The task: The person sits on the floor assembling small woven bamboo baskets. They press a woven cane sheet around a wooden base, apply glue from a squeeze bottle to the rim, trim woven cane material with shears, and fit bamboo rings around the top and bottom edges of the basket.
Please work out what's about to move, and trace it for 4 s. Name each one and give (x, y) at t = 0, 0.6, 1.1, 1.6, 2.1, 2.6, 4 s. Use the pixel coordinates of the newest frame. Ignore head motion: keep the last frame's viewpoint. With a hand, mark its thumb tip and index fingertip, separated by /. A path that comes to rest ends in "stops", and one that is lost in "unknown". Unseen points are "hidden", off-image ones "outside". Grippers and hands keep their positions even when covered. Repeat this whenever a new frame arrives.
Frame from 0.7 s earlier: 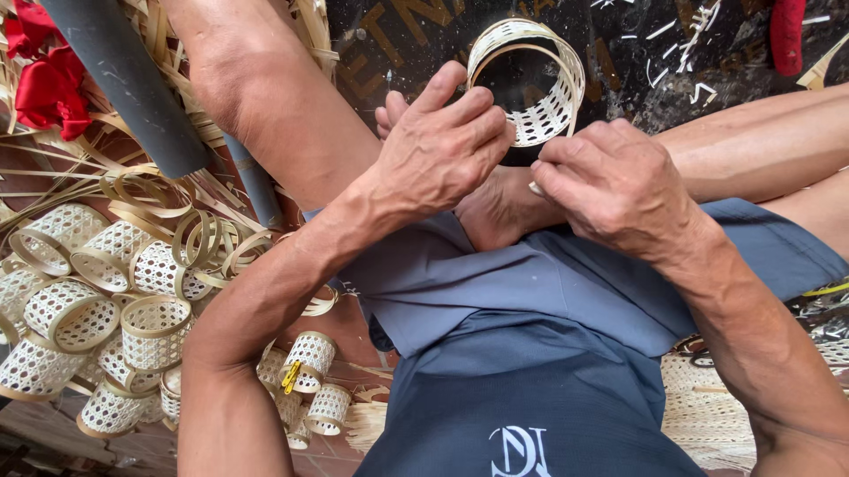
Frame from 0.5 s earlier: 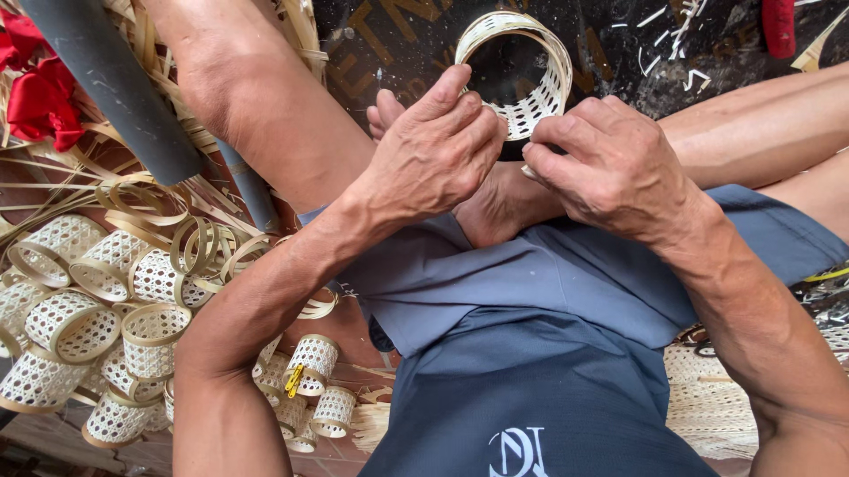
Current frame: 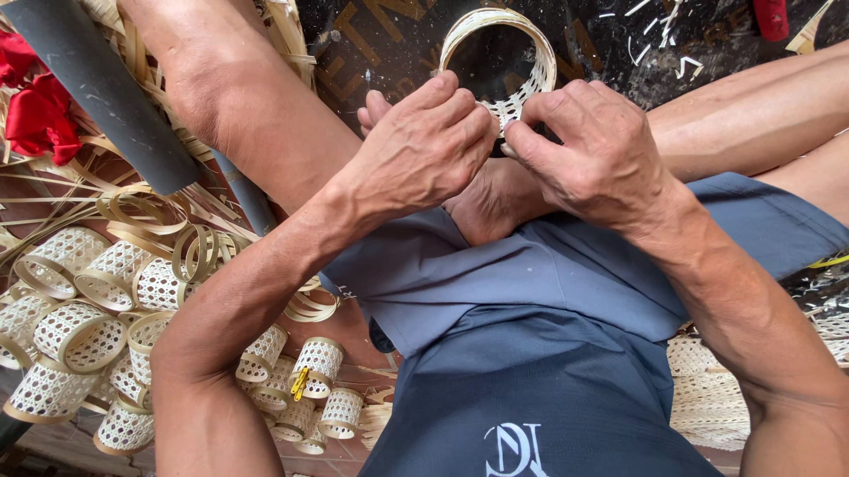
woven cane basket: (499, 72) (497, 63) (499, 49) (501, 43) (501, 58) (488, 178) (521, 216)
thin bamboo rim strip: (499, 19) (494, 16) (496, 15) (500, 24) (496, 9) (478, 132) (544, 230)
left hand: (474, 157)/(480, 122) (473, 162)/(486, 135) (473, 151)/(486, 114) (480, 149)/(496, 97) (477, 147)/(492, 106) (473, 242)/(488, 221) (512, 323)/(511, 287)
right hand: (524, 145)/(512, 124) (508, 114)/(507, 111) (525, 95)/(523, 93) (536, 93)/(540, 82) (541, 135)/(528, 112) (521, 149)/(534, 112) (580, 250)/(577, 237)

